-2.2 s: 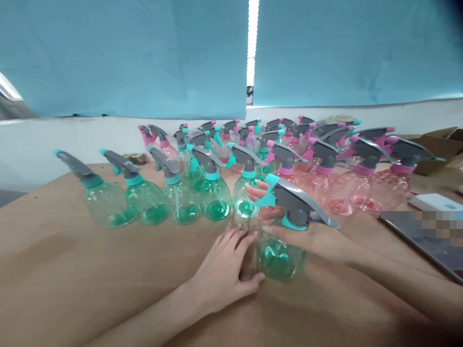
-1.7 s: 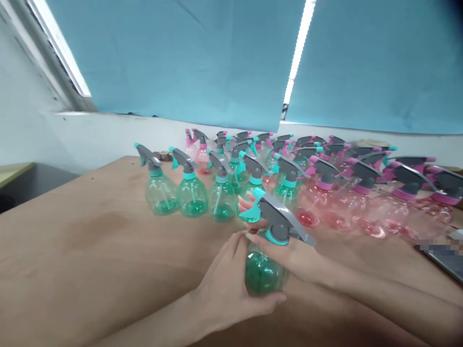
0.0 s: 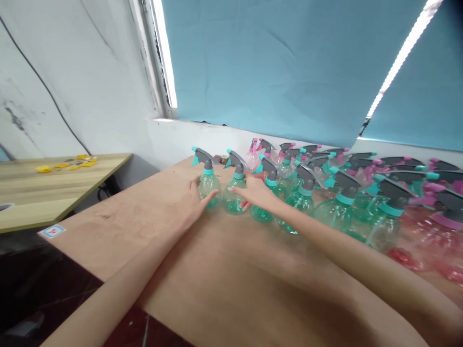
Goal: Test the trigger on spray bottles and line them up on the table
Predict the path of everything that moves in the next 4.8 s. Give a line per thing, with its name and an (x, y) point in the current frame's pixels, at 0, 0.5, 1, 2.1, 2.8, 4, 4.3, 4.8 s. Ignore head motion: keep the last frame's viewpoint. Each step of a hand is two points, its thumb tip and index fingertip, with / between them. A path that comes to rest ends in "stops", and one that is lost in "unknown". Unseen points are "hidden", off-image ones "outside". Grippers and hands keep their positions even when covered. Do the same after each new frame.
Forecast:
green spray bottle: (237, 187) (235, 191) (264, 242) outside outside outside outside outside
left hand: (216, 190)/(201, 176) (217, 193)/(197, 175) (285, 282)/(266, 234) outside/(414, 276) (401, 325)/(387, 274) (386, 305)/(386, 274) stops
right hand: (228, 188)/(240, 177) (223, 192)/(236, 183) (276, 265)/(262, 216) outside/(456, 241) outside (445, 263)/(425, 219) (437, 260)/(422, 223) (437, 261)/(419, 223)

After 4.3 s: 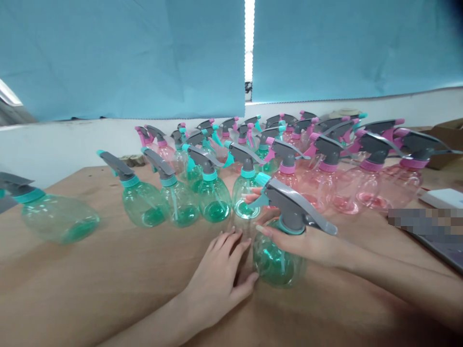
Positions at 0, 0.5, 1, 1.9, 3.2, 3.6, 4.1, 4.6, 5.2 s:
right hand: (259, 229)/(249, 196) (260, 229)/(245, 198) (256, 236)/(247, 205) (259, 231)/(240, 207) (259, 228)/(249, 205) (259, 228)/(245, 190) (259, 229)/(247, 193) (260, 226)/(249, 194) (258, 227)/(249, 189)

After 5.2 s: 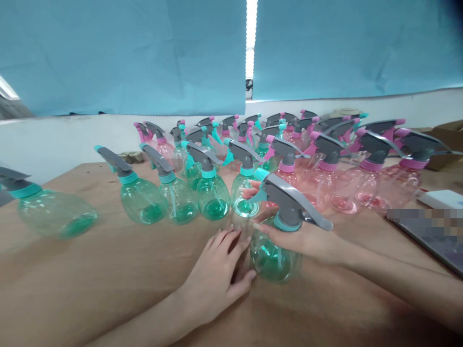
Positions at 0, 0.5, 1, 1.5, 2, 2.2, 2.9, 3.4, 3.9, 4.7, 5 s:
right hand: (256, 225)/(247, 187) (256, 228)/(247, 202) (264, 226)/(252, 212) (260, 225)/(247, 208) (257, 224)/(247, 213) (253, 224)/(251, 219) (264, 221)/(246, 207) (265, 220)/(245, 206) (273, 223)/(264, 216) (263, 218)/(253, 197) (265, 216)/(251, 196)

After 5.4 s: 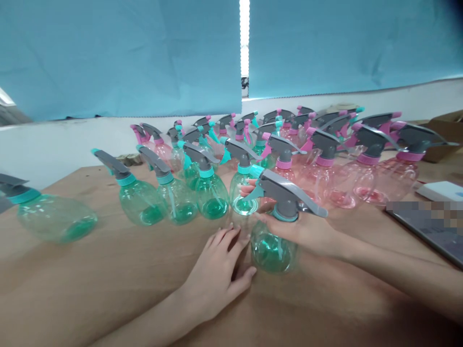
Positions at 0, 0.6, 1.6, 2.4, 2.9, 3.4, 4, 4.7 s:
green spray bottle: (278, 232) (278, 233) (278, 231) (271, 234) (192, 266) (56, 278) (85, 224) (97, 213)
green spray bottle: (137, 196) (137, 196) (137, 196) (137, 196) (137, 196) (137, 196) (137, 196) (139, 205)
left hand: (252, 270)/(251, 242) (251, 270)/(252, 242) (251, 270)/(253, 242) (252, 273)/(251, 233) (203, 296)/(192, 247) (84, 274)/(75, 252) (94, 228)/(78, 215) (100, 218)/(86, 205)
right hand: (258, 213)/(244, 185) (260, 214)/(245, 190) (263, 216)/(250, 193) (253, 217)/(240, 190) (164, 249)/(157, 216) (22, 299)/(63, 239) (114, 221)/(139, 186) (115, 204)/(137, 190)

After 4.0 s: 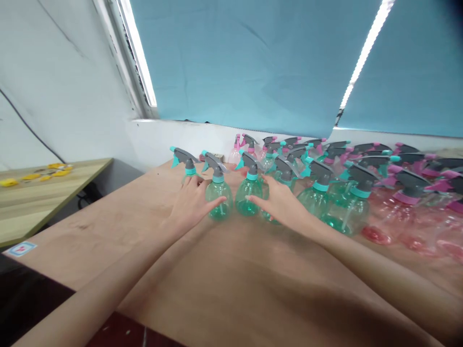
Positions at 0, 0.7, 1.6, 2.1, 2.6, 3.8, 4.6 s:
green spray bottle: (218, 192) (221, 187) (220, 181) stops
green spray bottle: (250, 189) (250, 190) (249, 194) (284, 240) (402, 275) (428, 261) (423, 259)
left hand: (224, 197)/(213, 184) (223, 191)/(214, 179) (225, 193)/(216, 181) (302, 273)/(291, 224) (424, 335)/(388, 256) (372, 299)/(346, 250) (367, 292)/(345, 250)
right hand: (250, 196)/(260, 175) (246, 184)/(250, 178) (245, 190)/(250, 180) (296, 247)/(291, 230) (415, 259)/(388, 219) (423, 242)/(413, 227) (409, 238)/(393, 219)

